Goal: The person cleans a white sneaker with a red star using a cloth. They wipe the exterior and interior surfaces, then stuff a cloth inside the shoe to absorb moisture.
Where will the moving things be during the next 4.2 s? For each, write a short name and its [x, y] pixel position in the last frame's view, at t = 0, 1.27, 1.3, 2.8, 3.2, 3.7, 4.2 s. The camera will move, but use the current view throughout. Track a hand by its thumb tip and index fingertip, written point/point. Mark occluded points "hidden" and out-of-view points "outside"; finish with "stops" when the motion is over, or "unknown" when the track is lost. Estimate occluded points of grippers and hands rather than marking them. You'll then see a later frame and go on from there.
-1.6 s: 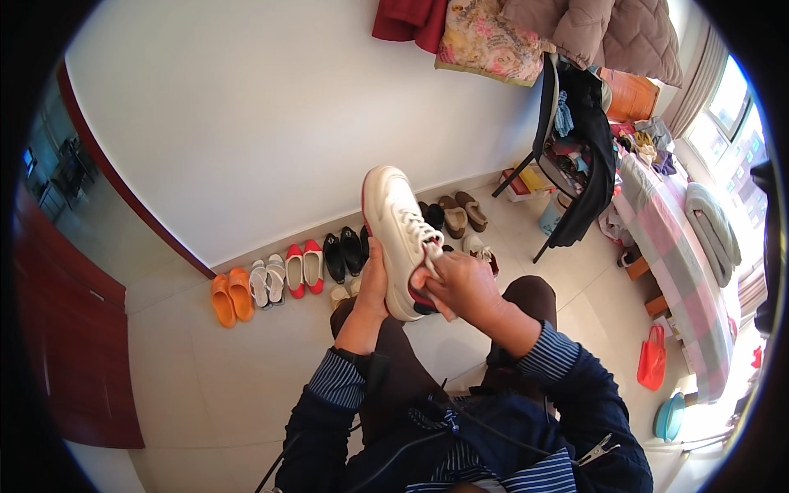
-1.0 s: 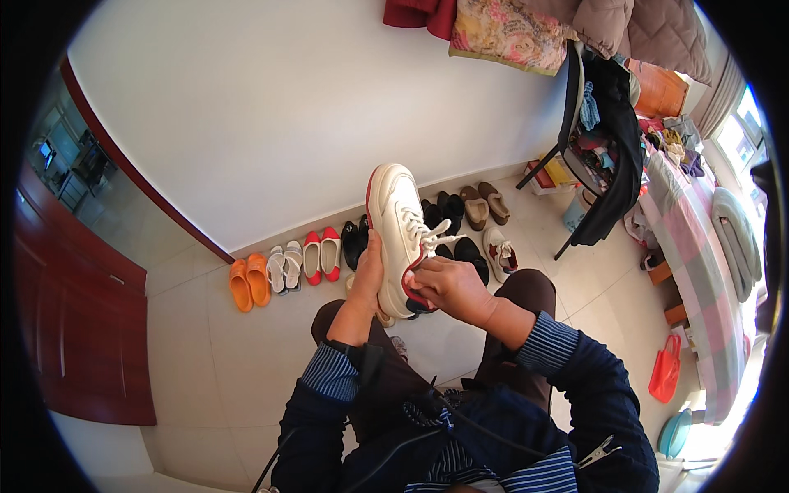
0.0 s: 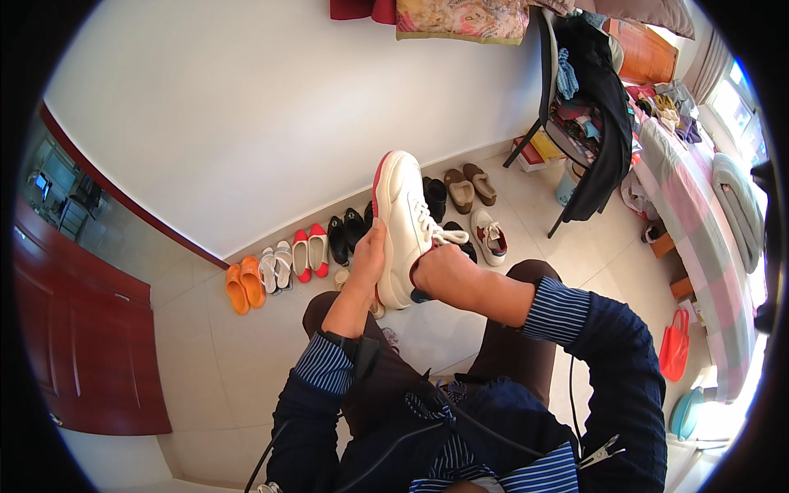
white sneaker with red star: [402, 227] [386, 228] [386, 229] [385, 243] [431, 262] [462, 236] [461, 232]
pink and white patterned cloth: hidden [415, 263] [415, 263] [467, 195] [463, 180] [504, 165] [494, 168]
left hand: [376, 218]/[397, 222] [359, 210]/[386, 223] [360, 211]/[386, 224] [352, 229]/[399, 230] [415, 253]/[456, 265] [356, 222]/[377, 229] [435, 237]/[442, 232]
right hand: [436, 284]/[436, 281] [443, 272]/[429, 257] [440, 272]/[428, 257] [476, 196]/[460, 186] [471, 178]/[438, 166] [507, 164]/[496, 153] [497, 167]/[493, 158]

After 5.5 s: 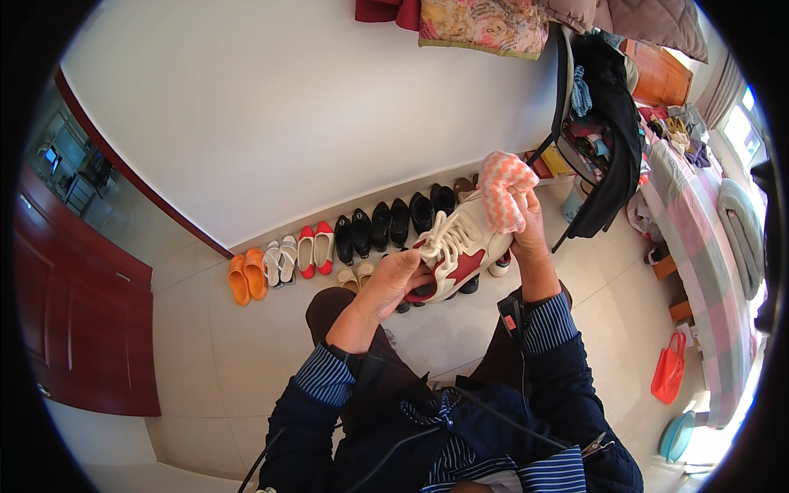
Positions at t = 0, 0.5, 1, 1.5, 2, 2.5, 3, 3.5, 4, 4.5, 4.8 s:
white sneaker with red star: [456, 250] [461, 249] [458, 242] [412, 217] [398, 215] [405, 204] [385, 216] [390, 217] [408, 204] [411, 198] [417, 203]
pink and white patterned cloth: [504, 189] [508, 192] [501, 198] [475, 180] [453, 173] [378, 222] [398, 198] [429, 171] [451, 160] [478, 154] [439, 162]
left hand: [408, 248]/[439, 251] [404, 234]/[444, 235] [412, 231]/[448, 235] [442, 234]/[444, 215] [432, 230]/[434, 212] [431, 237]/[428, 214] [427, 229]/[429, 213] [423, 227]/[426, 210] [401, 207]/[421, 211] [370, 193]/[411, 186] [372, 193]/[421, 192]
right hand: [511, 186]/[503, 175] [510, 190]/[501, 178] [506, 195]/[492, 180] [486, 191]/[479, 172] [445, 182]/[441, 174] [395, 217]/[384, 210] [406, 206]/[396, 199] [433, 189]/[422, 174] [463, 179]/[451, 162] [483, 170]/[475, 159] [446, 177]/[436, 157]

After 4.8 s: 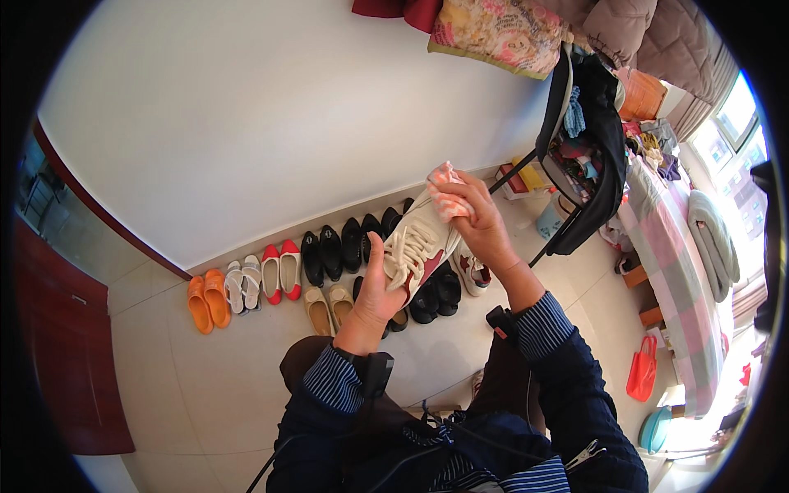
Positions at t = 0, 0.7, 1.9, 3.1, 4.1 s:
white sneaker with red star: [419, 240] [435, 246] [410, 224] [399, 223] [382, 222]
pink and white patterned cloth: [449, 194] [460, 186] [413, 261] [421, 272] [414, 321]
left hand: [367, 229]/[421, 225] [431, 258]/[430, 246] [376, 226]/[405, 218] [361, 223]/[385, 210] [342, 225]/[361, 206]
right hand: [454, 211]/[446, 188] [456, 201]/[455, 175] [418, 265]/[413, 243] [422, 281]/[416, 261] [416, 320]/[413, 309]

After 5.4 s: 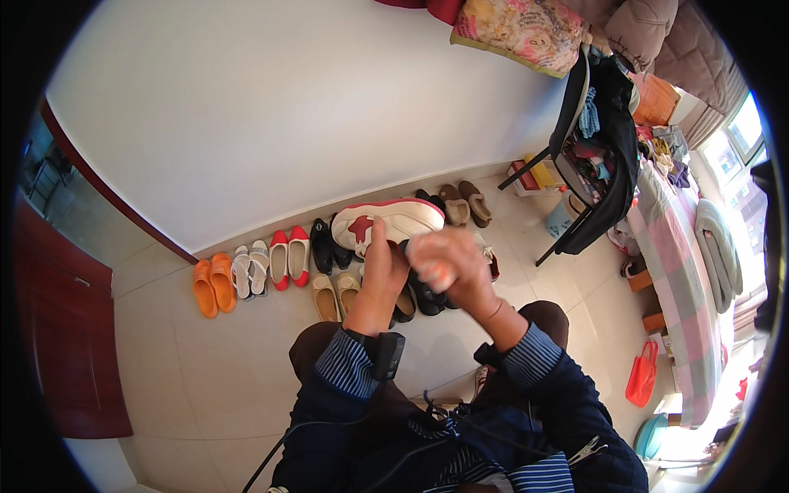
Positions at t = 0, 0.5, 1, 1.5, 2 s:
pink and white patterned cloth: [433, 263] [446, 250] [440, 252] [428, 256] [432, 253]
left hand: [377, 216]/[404, 211] [370, 209]/[402, 201] [364, 214]/[385, 201] [362, 219]/[375, 207] [357, 219]/[369, 206]

